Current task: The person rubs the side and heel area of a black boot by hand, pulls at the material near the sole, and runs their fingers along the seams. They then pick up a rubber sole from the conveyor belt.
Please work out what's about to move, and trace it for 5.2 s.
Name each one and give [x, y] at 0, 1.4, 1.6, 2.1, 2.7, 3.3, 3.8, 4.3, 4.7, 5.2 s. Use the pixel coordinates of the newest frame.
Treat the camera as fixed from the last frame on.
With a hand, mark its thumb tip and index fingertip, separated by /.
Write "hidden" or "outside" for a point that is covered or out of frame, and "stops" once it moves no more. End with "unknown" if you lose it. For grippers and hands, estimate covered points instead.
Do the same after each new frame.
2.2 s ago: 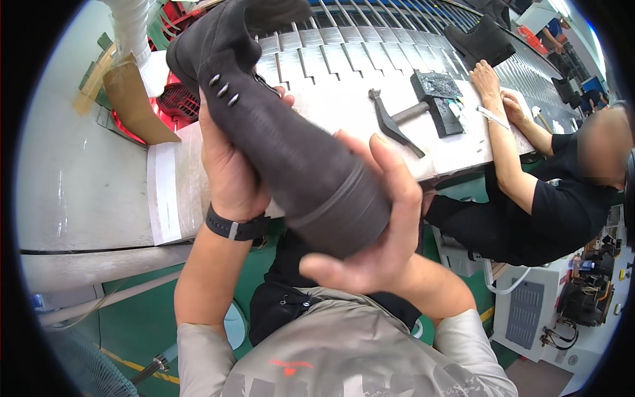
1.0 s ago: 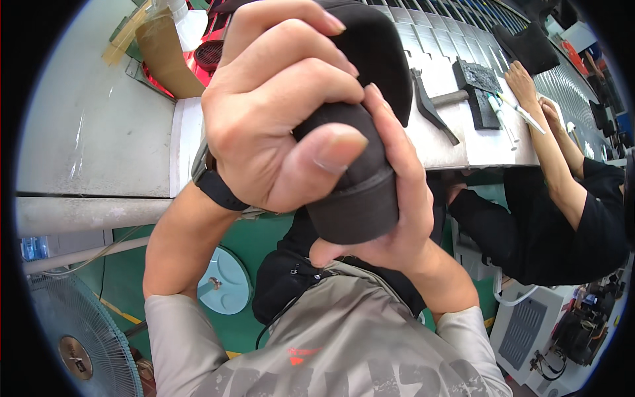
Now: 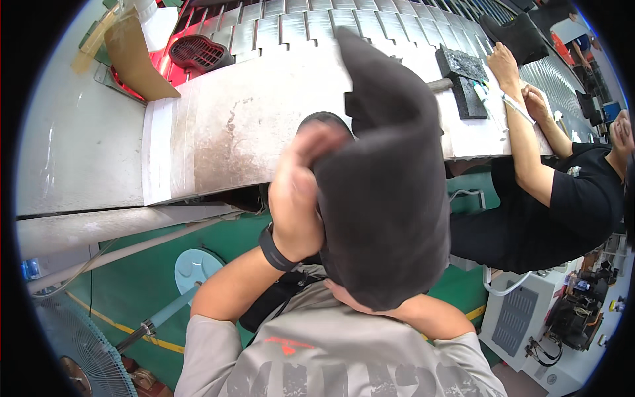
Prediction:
black suede boot: [382, 198] [375, 223] [394, 214] [390, 174] [332, 117] [344, 110] [386, 162] [389, 39] [359, 6] [358, 10]
left hand: [302, 185]/[306, 157] [335, 103]/[354, 95] [323, 86]/[355, 85] [333, 185]/[334, 113] [246, 74]/[295, 67] [249, 60]/[307, 65] [330, 189]/[327, 100] [267, 161]/[259, 149] [282, 163]/[273, 154] [271, 152]/[265, 153]
right hand: [334, 292]/[335, 273] [332, 260]/[345, 215] [350, 271]/[359, 228] [337, 299]/[345, 237] [292, 302]/[352, 155] [303, 303]/[365, 141] [331, 244]/[332, 193] outside outside [340, 78]/[346, 69]

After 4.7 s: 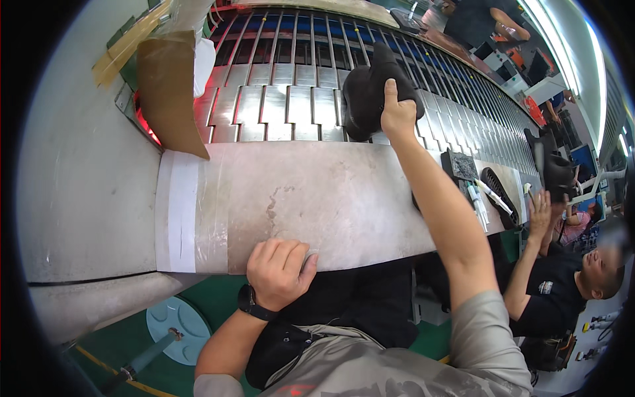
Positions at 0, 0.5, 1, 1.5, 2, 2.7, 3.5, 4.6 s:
black suede boot: [377, 94] [403, 104] stops
left hand: [311, 252]/[306, 245] [299, 240]/[295, 241] [286, 236]/[283, 240] [282, 236]/[280, 240] [289, 236]/[285, 240] [277, 235]/[273, 237] [274, 234]/[268, 236] [290, 231]/[286, 228]
right hand: [388, 72]/[391, 78] [362, 175]/[367, 166] [376, 179]/[375, 189] [361, 189]/[372, 204] [360, 190]/[371, 205] [357, 188]/[367, 201] [358, 191]/[365, 203] [369, 198]/[385, 214]

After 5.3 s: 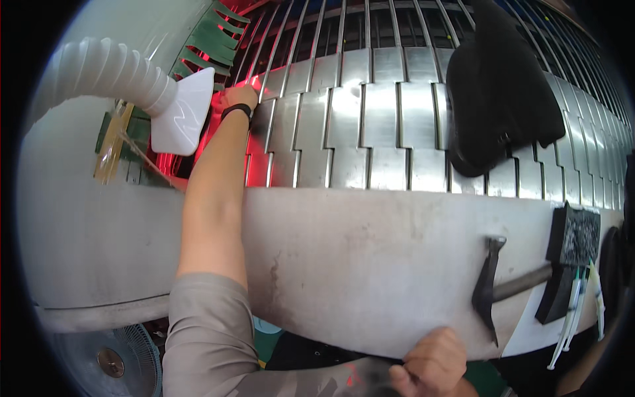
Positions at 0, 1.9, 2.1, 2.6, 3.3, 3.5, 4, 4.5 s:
left hand: [228, 81]/[211, 91] [283, 305]/[284, 276] [304, 310]/[299, 300] [304, 309]/[298, 306] [309, 307]/[302, 303] [305, 306]/[299, 302] [308, 307]/[301, 302] [295, 297]/[291, 291]
right hand: [387, 368]/[408, 370] [380, 322]/[398, 339] [385, 323]/[400, 340] [385, 326]/[399, 346] [387, 330]/[402, 350] [390, 327]/[399, 346] [388, 329]/[400, 347] [374, 331]/[391, 344]

